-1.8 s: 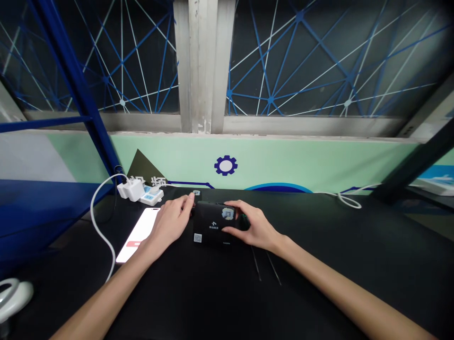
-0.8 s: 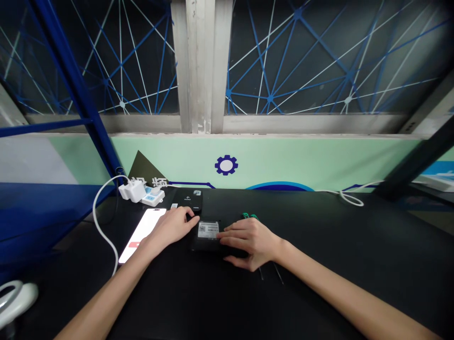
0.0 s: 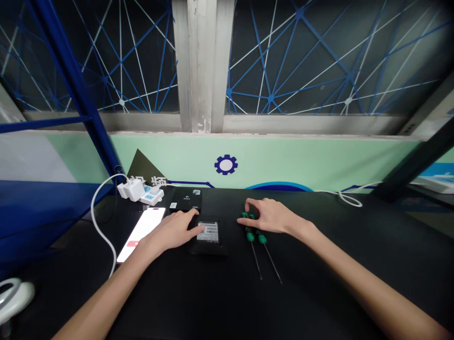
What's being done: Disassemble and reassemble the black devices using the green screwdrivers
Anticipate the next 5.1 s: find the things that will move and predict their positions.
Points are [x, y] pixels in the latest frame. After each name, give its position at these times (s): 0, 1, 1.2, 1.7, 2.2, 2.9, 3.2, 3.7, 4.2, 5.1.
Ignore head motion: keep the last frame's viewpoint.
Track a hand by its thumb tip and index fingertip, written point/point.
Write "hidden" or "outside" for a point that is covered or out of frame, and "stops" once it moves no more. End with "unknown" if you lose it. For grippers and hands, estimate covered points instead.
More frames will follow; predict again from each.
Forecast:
green and black screwdriver: [262, 240] [251, 233] [250, 233] [251, 226] [251, 204] [234, 202] [228, 201] [225, 202] stops
green and black screwdriver: [250, 236] [238, 229] stops
right hand: [239, 218]/[250, 214] [235, 207]/[245, 213] [241, 211]/[244, 210] [246, 208]/[244, 207] [258, 187]/[254, 185] [245, 191]/[244, 181] [226, 198]/[228, 187] [216, 211]/[223, 209] [218, 209]/[226, 218] [217, 212]/[227, 216]

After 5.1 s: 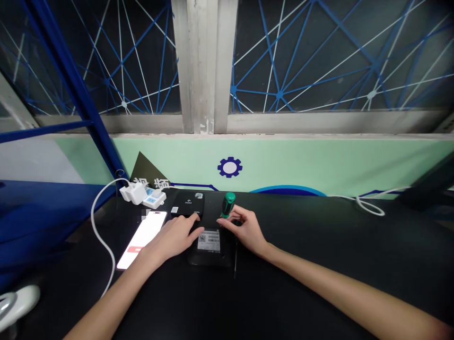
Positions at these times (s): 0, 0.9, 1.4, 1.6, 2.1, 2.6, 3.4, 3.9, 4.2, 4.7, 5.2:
green and black screwdriver: [226, 213] [226, 211] [226, 212] [225, 211] [227, 211] [225, 211] [225, 211] [233, 209] [233, 213] [230, 222] [233, 218]
right hand: [217, 220]/[228, 224] [220, 218]/[222, 226] [218, 220]/[228, 225] [219, 218]/[225, 225] [217, 222]/[225, 225] [218, 220]/[220, 225] [219, 220]/[220, 224] [226, 215]/[222, 216] [225, 212]/[222, 217] [218, 222]/[217, 224] [222, 216]/[223, 220]

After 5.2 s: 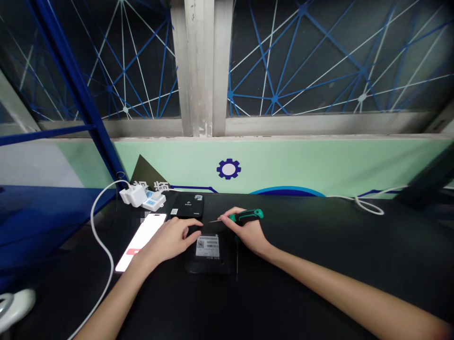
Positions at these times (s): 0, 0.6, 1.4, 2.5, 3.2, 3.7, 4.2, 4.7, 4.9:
black device with white label: [208, 251] [204, 270] [205, 259] [206, 256] stops
green and black screwdriver: [233, 218] [234, 216] [243, 216] [243, 218] [241, 217] [240, 217] [238, 218] [227, 217] [227, 216]
left hand: [200, 231]/[203, 227] [200, 239]/[199, 234] stops
right hand: [221, 216]/[223, 221] [222, 214]/[225, 219] [230, 210]/[234, 223] [227, 212]/[232, 224] [226, 211]/[232, 223] [225, 212]/[231, 223] [223, 213]/[228, 224] [213, 229]/[223, 221] [214, 230]/[222, 226]

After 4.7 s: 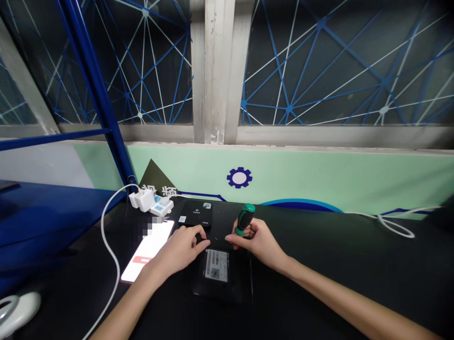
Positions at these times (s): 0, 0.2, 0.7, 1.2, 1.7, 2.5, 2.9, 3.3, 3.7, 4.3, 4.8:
right hand: [225, 242]/[236, 234] [226, 243]/[235, 239] [228, 240]/[230, 246] [230, 237]/[237, 240] [233, 234]/[240, 244] [230, 238]/[240, 242] [231, 238]/[234, 245] [230, 242]/[233, 241] [231, 238]/[237, 242] [229, 245]/[233, 239] [231, 244]/[234, 247]

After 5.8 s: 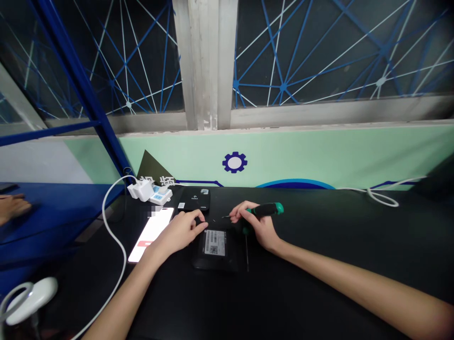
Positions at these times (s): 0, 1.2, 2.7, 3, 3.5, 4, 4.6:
green and black screwdriver: [250, 212] [241, 219] [252, 217] [253, 216] [248, 210] [237, 213] [236, 216]
left hand: [208, 223]/[204, 226] [209, 225]/[212, 224] [204, 228]/[189, 249] [205, 226]/[189, 248] stops
right hand: [239, 208]/[238, 220] [228, 216]/[232, 221] [244, 202]/[246, 216] [245, 200]/[250, 216] [228, 206]/[242, 211] [227, 221]/[226, 218] [226, 231]/[233, 229]

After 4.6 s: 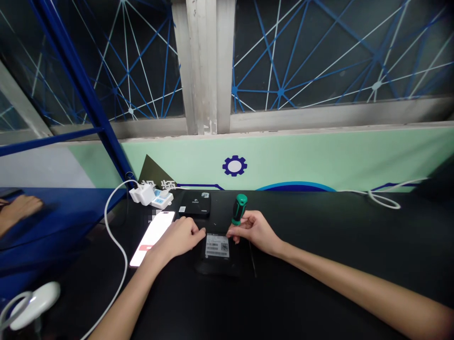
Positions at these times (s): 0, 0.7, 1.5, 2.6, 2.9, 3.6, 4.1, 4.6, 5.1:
green and black screwdriver: [236, 220] [236, 218] [235, 219] [238, 218] [236, 219] [238, 218] [235, 216] [244, 209] [244, 215]
right hand: [227, 235]/[234, 232] [229, 228]/[227, 237] [227, 231]/[239, 229] [227, 233]/[234, 230] [229, 230]/[240, 230] [227, 234]/[235, 229] [230, 225]/[231, 230] [238, 216]/[236, 221] [239, 220]/[238, 227]

